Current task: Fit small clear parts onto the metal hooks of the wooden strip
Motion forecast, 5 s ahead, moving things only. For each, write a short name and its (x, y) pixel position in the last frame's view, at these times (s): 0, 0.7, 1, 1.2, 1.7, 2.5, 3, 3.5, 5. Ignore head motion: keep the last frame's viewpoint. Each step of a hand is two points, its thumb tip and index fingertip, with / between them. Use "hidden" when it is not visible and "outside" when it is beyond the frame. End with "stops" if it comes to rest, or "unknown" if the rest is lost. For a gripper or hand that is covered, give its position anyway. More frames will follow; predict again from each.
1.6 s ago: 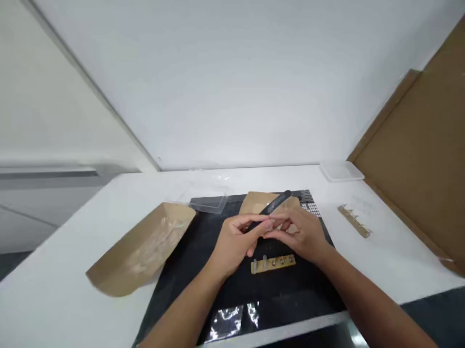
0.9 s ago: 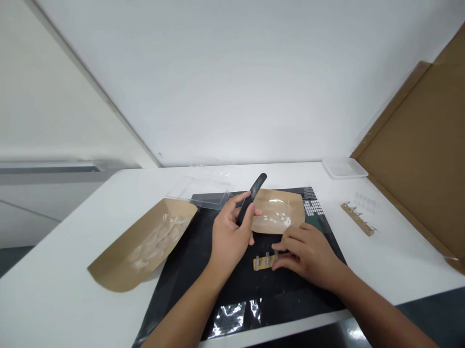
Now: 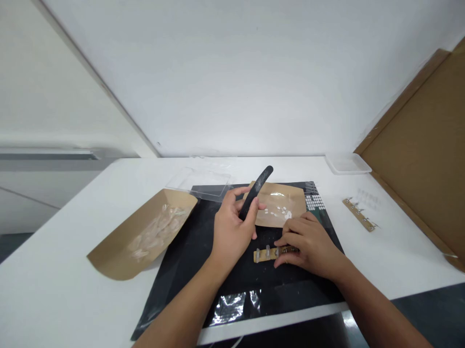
black nail file: (256, 190) (257, 192) (256, 192) (255, 191) (255, 191) (254, 192) (247, 185) (247, 186) (257, 189)
left hand: (261, 199)/(251, 191) (262, 199)/(253, 191) (261, 199)/(252, 192) (259, 199)/(252, 191) (259, 199)/(251, 191) (258, 199)/(251, 191) (251, 196)/(230, 186) (251, 196)/(236, 186) (258, 201)/(259, 195)
right hand: (272, 268)/(278, 246) (273, 271)/(277, 243) (275, 259)/(276, 253) (276, 258)/(279, 257) (276, 254)/(283, 259) (276, 255)/(279, 256) (275, 260)/(278, 257) (279, 252)/(279, 249) (156, 243)/(150, 234)

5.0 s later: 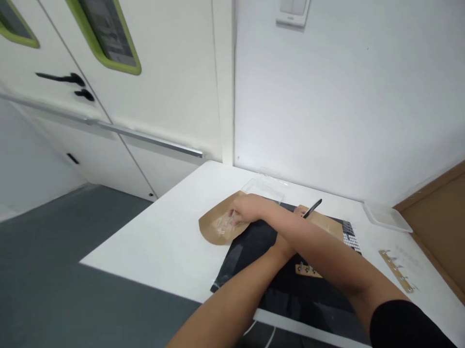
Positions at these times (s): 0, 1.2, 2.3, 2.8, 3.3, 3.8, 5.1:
black nail file: (310, 211) (297, 202) (332, 232) (328, 228) (329, 230) (326, 228) (328, 225)
clear artificial nail tip: (231, 215) (282, 202) (338, 232) (333, 229) (336, 229) (327, 230) (331, 222)
left hand: (309, 221)/(309, 216) (312, 222)/(308, 213) (335, 238)/(331, 237) (332, 234)/(329, 234) (331, 235)/(331, 236) (327, 231)/(329, 238) (326, 231)/(329, 236)
right hand: (233, 226)/(229, 218) (286, 201)/(280, 204) (338, 232)/(342, 235) (337, 236)/(333, 228) (340, 232)/(336, 232) (334, 228)/(331, 236) (333, 224)/(331, 233)

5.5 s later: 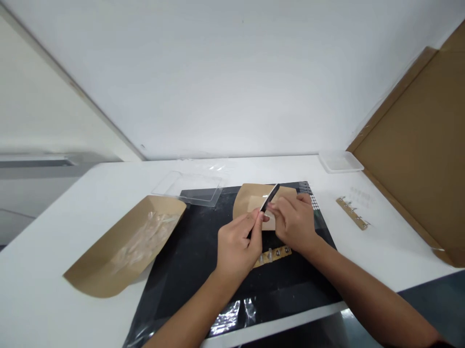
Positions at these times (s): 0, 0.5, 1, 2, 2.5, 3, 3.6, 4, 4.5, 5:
clear artificial nail tip: (269, 205) (270, 204) (273, 201) (273, 202) (273, 205) (271, 212) (270, 215) (273, 215) (273, 214) (272, 210)
left hand: (264, 217)/(272, 220) (263, 218)/(271, 219) (263, 219)/(271, 216) (263, 216)/(272, 214) (263, 217)/(272, 213) (263, 214)/(266, 201) (266, 215)/(271, 213) (268, 218)/(272, 219) (265, 218)/(271, 200) (268, 219)/(273, 211)
right hand: (275, 202)/(275, 214) (275, 203)/(276, 215) (276, 201)/(278, 213) (275, 201)/(274, 205) (276, 204)/(275, 205) (273, 210)/(276, 209) (280, 216)/(269, 221) (272, 221)/(276, 214) (281, 211)/(277, 215) (277, 209)/(275, 216)

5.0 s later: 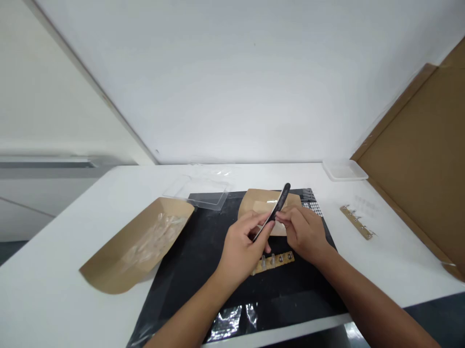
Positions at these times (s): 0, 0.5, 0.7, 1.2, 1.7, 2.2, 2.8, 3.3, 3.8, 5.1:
black nail file: (274, 211) (273, 212) (272, 213) (270, 213) (268, 210) (268, 211) (261, 206) (218, 240) (213, 241) (203, 246)
clear artificial nail tip: (277, 215) (276, 211) (273, 214) (270, 215) (270, 215) (270, 214) (282, 217) (284, 216) (277, 228) (282, 255)
left hand: (273, 224)/(278, 216) (270, 224)/(279, 217) (270, 223)/(279, 216) (270, 223)/(278, 215) (268, 222)/(276, 214) (267, 223)/(275, 215) (260, 218)/(261, 206) (217, 249)/(217, 235) (223, 239)/(219, 228) (277, 263)/(277, 265)
right hand: (282, 214)/(280, 220) (281, 211)/(279, 222) (280, 212)/(276, 221) (279, 211)/(277, 221) (280, 208)/(277, 219) (279, 209)/(276, 219) (290, 209)/(290, 209) (293, 212)/(286, 205) (276, 231)/(275, 223) (273, 270)/(280, 251)

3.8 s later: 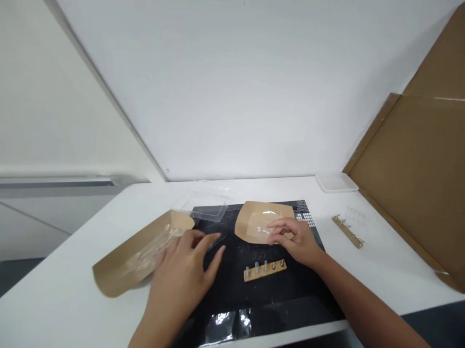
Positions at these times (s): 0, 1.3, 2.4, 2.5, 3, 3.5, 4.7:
black nail file: (212, 247) (199, 259) stops
clear artificial nail tip: (268, 235) (274, 262) (277, 263) (277, 263) hidden hidden (275, 264)
left hand: (220, 245)/(218, 237) (267, 268)/(268, 270) (273, 268)/(277, 270) (273, 270)/(277, 268) (277, 268)/(272, 272) (279, 266)/(272, 272) (267, 252)/(272, 248)
right hand: (267, 238)/(267, 230) (266, 276)/(273, 259) (267, 273)/(274, 257) (266, 278)/(274, 254) (291, 254)/(290, 245) (291, 257)/(289, 252) (304, 237)/(296, 240)

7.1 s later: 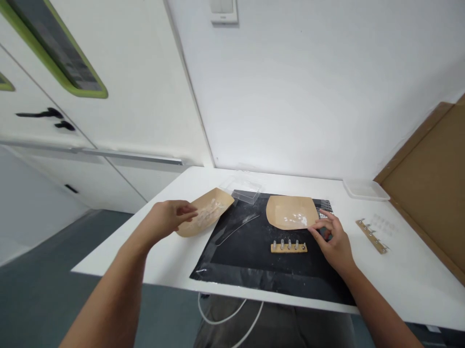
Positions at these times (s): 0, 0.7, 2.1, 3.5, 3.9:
black nail file: (236, 228) hidden (284, 201) (288, 208) (287, 207)
clear artificial nail tip: (197, 211) (285, 214) (301, 205) (295, 204) (292, 207)
left hand: (201, 214)/(197, 213) (289, 212)/(285, 214) (287, 203)/(289, 202) (291, 210)/(290, 228) (287, 209)/(283, 231)
right hand: (312, 228)/(316, 218) (285, 216)/(281, 208) (303, 204)/(302, 202) (298, 204)/(298, 213) (295, 205)/(296, 215)

